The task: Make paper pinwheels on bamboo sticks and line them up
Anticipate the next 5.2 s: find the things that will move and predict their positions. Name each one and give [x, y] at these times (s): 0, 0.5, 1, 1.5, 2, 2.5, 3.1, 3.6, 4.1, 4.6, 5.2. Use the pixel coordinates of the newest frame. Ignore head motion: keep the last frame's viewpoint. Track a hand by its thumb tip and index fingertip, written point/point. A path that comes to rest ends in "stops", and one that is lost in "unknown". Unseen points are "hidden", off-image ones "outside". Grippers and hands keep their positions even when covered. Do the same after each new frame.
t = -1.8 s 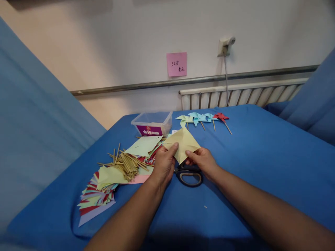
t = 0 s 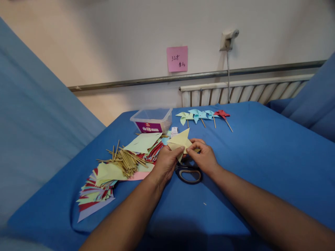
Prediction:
pale yellow pinwheel paper: [181, 143] [181, 142] [189, 157] [186, 144] [186, 148] [181, 145] [179, 144] [179, 144] [182, 143] [183, 145] [186, 150]
left hand: [188, 148]/[186, 141] [186, 147]/[184, 143] [188, 160]/[188, 151] [186, 148]/[182, 141] [187, 150]/[185, 153] [182, 147]/[183, 145] [180, 145]/[181, 140] [180, 146]/[181, 140] [185, 148]/[183, 150] [188, 151]/[184, 156] [187, 153]/[184, 155]
right hand: [188, 149]/[189, 153] [186, 149]/[188, 151] [189, 154]/[189, 144] [188, 147]/[190, 143] [187, 148]/[191, 145] [189, 156]/[186, 140] [188, 160]/[178, 156] [191, 160]/[178, 157] [188, 150]/[190, 153] [188, 151]/[191, 154] [190, 146]/[194, 139]

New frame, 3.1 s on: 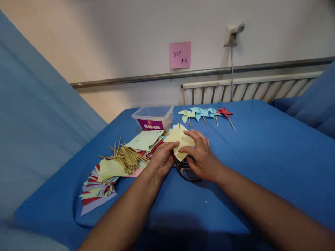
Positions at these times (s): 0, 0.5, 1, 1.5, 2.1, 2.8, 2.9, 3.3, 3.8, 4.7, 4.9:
pale yellow pinwheel paper: [180, 142] [180, 142] [183, 141] [184, 143] [187, 147] [190, 149] [190, 146] [189, 148] [181, 144] [185, 146] [185, 146]
left hand: [182, 143]/[182, 138] [182, 143]/[182, 138] [187, 146]/[184, 147] [189, 148]/[185, 153] [188, 151]/[185, 152] [188, 153]/[185, 152] [188, 148]/[186, 146] [190, 149]/[189, 149] [181, 145]/[183, 138] [189, 149]/[187, 148] [189, 149]/[187, 149]
right hand: [190, 158]/[179, 153] [192, 158]/[179, 154] [190, 148]/[192, 151] [190, 149]/[192, 152] [191, 144]/[195, 137] [189, 149]/[192, 143] [191, 144]/[195, 140] [188, 145]/[193, 142] [189, 159]/[180, 152] [189, 148]/[192, 153] [190, 148]/[192, 153]

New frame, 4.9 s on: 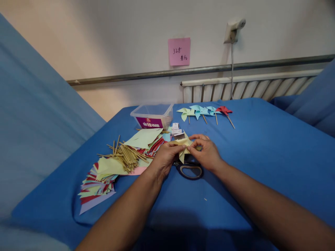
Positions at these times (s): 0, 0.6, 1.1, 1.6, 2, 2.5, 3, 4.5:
pale yellow pinwheel paper: [184, 144] [190, 160] [188, 148] [188, 145] [186, 145] [179, 141] [183, 142] [183, 142]
left hand: [189, 147]/[186, 147] [188, 159]/[189, 157] [187, 147]/[184, 146] [190, 145]/[190, 144] [187, 145]/[186, 144] [181, 142]/[181, 137] [186, 144]/[184, 145] [187, 146]/[185, 147]
right hand: [189, 146]/[191, 151] [188, 151]/[189, 138] [188, 145]/[192, 138] [190, 141]/[195, 137] [189, 143]/[193, 136] [184, 152]/[182, 151] [188, 146]/[190, 150] [189, 146]/[191, 150]

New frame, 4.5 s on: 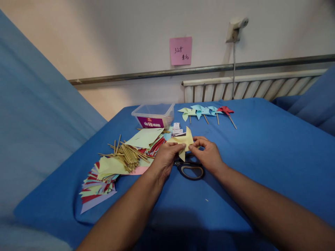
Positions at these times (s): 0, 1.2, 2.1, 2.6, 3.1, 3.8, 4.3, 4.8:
pale yellow pinwheel paper: [184, 142] [172, 135] [175, 136] [178, 136] stops
left hand: [188, 145]/[186, 147] [173, 136]/[172, 135] [176, 136]/[174, 136] [179, 137]/[178, 137] stops

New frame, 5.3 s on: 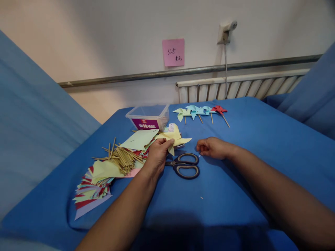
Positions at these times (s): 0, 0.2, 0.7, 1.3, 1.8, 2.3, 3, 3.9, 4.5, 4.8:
pale yellow pinwheel paper: [175, 139] [175, 139] [175, 139] [176, 138] [175, 139] [179, 140] [180, 142] [183, 140] stops
small metal pin: hidden [195, 151] hidden hidden hidden [181, 146] [185, 146] [185, 147] hidden hidden
left hand: [177, 139]/[174, 140] [177, 140]/[174, 140] [177, 139]/[174, 140] [177, 139]/[174, 140] [177, 140]/[175, 142] [184, 144]/[177, 153] [185, 146]/[181, 151] [183, 147]/[184, 147] stops
right hand: [203, 154]/[198, 154] [203, 154]/[197, 156] [200, 148]/[202, 148] [204, 149]/[202, 149] [202, 147]/[204, 148] [183, 146]/[185, 148] [187, 147]/[187, 148] [186, 147]/[188, 149] [185, 146]/[189, 141] [184, 147]/[185, 144]

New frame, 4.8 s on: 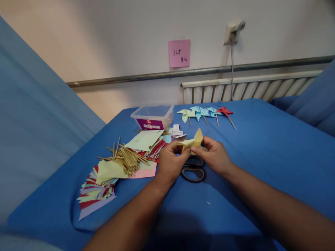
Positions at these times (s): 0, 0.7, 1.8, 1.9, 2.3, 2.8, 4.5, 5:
pale yellow pinwheel paper: [192, 143] [192, 144] [192, 145] [192, 145] [197, 136] [196, 129] hidden hidden
left hand: [192, 149]/[190, 148] [193, 149]/[191, 151] [195, 148]/[188, 151] [195, 148]/[188, 150] [193, 145]/[191, 142] [207, 139]/[205, 134] unknown
right hand: [191, 148]/[192, 145] [191, 148]/[193, 148] [191, 149]/[191, 146] [191, 148]/[191, 146] [200, 139]/[199, 141] [201, 136]/[199, 136] unknown

